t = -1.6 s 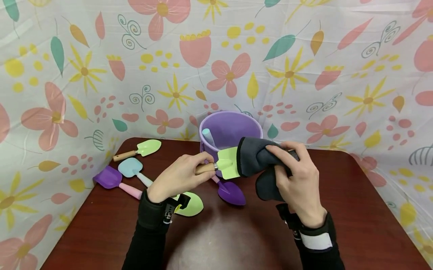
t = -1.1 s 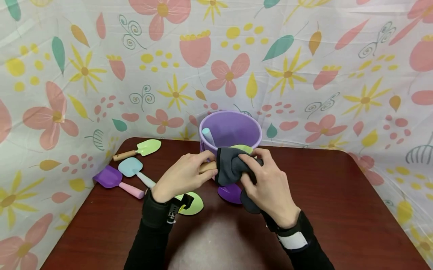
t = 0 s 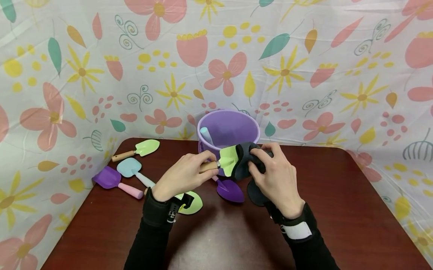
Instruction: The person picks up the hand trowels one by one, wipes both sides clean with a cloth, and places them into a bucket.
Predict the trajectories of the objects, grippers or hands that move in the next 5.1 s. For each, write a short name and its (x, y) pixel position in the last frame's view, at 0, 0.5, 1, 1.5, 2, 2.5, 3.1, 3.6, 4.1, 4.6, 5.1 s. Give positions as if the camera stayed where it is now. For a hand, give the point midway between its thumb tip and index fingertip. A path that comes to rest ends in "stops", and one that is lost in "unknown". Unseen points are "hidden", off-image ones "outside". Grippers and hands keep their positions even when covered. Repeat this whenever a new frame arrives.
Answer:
light green trowel with wooden handle: (227, 162) (228, 162) (227, 164) (216, 168) (226, 164) (222, 159) (228, 153) (245, 157) (247, 162) (239, 158) (234, 157)
dark gray and green cloth: (252, 165) (261, 161) (247, 166) (237, 171) (250, 166) (268, 162) (263, 174) (255, 184) (255, 186) (262, 180) (269, 172)
left hand: (224, 169) (223, 169) (226, 170) (225, 170) (224, 169) (217, 165) (223, 160) (239, 165) (239, 167) (233, 164) (227, 166)
right hand: (257, 157) (268, 152) (254, 163) (244, 167) (256, 159) (277, 148) (270, 147) (262, 155) (262, 153) (270, 147) (278, 145)

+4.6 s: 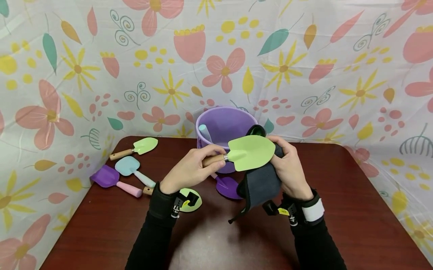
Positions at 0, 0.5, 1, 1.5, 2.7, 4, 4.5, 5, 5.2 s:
light green trowel with wooden handle: (238, 155) (233, 154) (236, 154) (246, 164) (248, 166) (234, 154) (233, 150) (235, 151) (236, 153)
dark gray and green cloth: (261, 178) (269, 170) (273, 167) (274, 176) (259, 187) (276, 165) (263, 175) (255, 180) (259, 177)
left hand: (232, 161) (227, 164) (225, 165) (235, 172) (237, 174) (226, 164) (227, 159) (228, 159) (227, 163)
right hand: (269, 145) (278, 142) (283, 138) (278, 140) (265, 149) (290, 138) (269, 145) (261, 149) (268, 144)

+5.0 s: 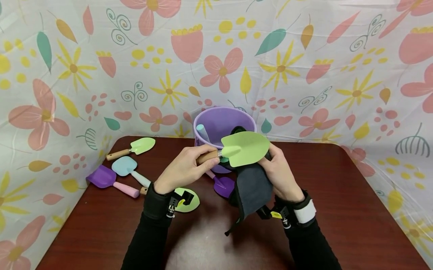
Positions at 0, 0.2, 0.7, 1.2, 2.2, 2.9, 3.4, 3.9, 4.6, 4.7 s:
light green trowel with wooden handle: (233, 151) (233, 153) (233, 155) (233, 153) (241, 158) (233, 155) (225, 148) (231, 136) (226, 140) (225, 141)
dark gray and green cloth: (252, 180) (257, 177) (268, 170) (270, 165) (259, 178) (280, 163) (299, 155) (298, 174) (297, 183) (294, 185)
left hand: (226, 159) (224, 163) (224, 164) (224, 165) (234, 168) (229, 163) (218, 156) (222, 139) (225, 139) (225, 139)
right hand: (259, 149) (265, 144) (280, 140) (283, 135) (269, 140) (289, 134) (307, 133) (292, 154) (289, 160) (286, 161)

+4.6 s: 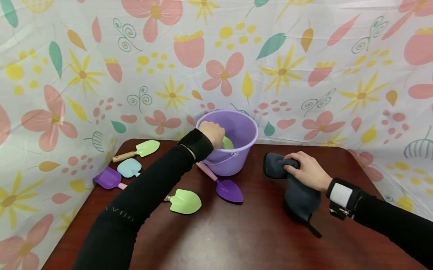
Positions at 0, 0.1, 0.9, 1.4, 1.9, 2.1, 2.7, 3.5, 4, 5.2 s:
light green trowel with wooden handle: (227, 143) (227, 144) (220, 145) (216, 145) (210, 141) stops
light green trowel with wooden handle: (176, 200) (176, 200) (176, 200) (176, 200) (176, 200) (176, 200) (176, 200) (174, 200) (171, 198) (201, 171)
dark gray and green cloth: (298, 186) (295, 188) (293, 201) (292, 199) (292, 199) (292, 199) (292, 199) (283, 197) (283, 198) (284, 171)
left hand: (226, 141) (226, 142) (224, 143) (226, 142) (215, 137) (202, 139) (181, 182) (169, 204) (171, 202) (213, 175)
right hand: (291, 163) (288, 164) (283, 174) (292, 171) (302, 174) (300, 176) (293, 175) (279, 195) (285, 195) (302, 168)

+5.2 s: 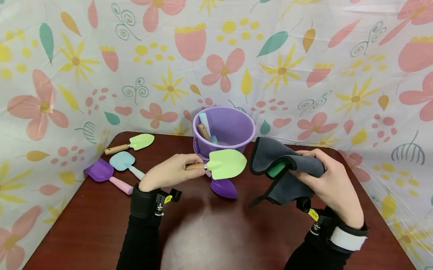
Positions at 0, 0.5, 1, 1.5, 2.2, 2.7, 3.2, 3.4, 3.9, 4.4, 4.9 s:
light green trowel with wooden handle: (216, 165) (224, 153) (219, 154) (228, 155) (237, 149) (238, 149) (236, 148) (237, 149) (229, 155) (230, 158) (235, 153)
dark gray and green cloth: (284, 170) (266, 162) (245, 155) (250, 153) (261, 149) (273, 147) (268, 149) (263, 151) (249, 157) (250, 157) (256, 155)
left hand: (211, 172) (221, 163) (230, 156) (237, 158) (236, 160) (236, 160) (233, 158) (234, 159) (237, 160) stops
right hand: (300, 167) (280, 160) (256, 144) (257, 146) (272, 139) (288, 136) (281, 140) (273, 143) (259, 149) (257, 148) (266, 145)

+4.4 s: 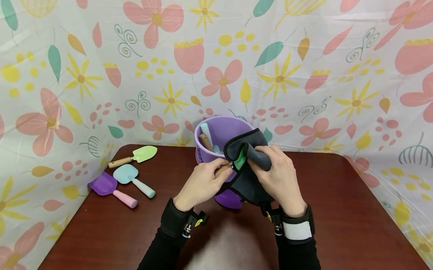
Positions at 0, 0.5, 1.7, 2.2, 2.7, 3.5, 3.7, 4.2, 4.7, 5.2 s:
light green trowel with wooden handle: (230, 166) (235, 161) (235, 163) (231, 167) (236, 163) (234, 157) (234, 156) (235, 153) (249, 162) (245, 163)
dark gray and green cloth: (250, 165) (256, 162) (256, 163) (248, 166) (256, 163) (277, 158) (284, 158) (277, 158) (264, 168) (266, 149)
right hand: (257, 156) (266, 152) (266, 154) (257, 158) (267, 153) (293, 145) (302, 144) (294, 143) (276, 149) (285, 140)

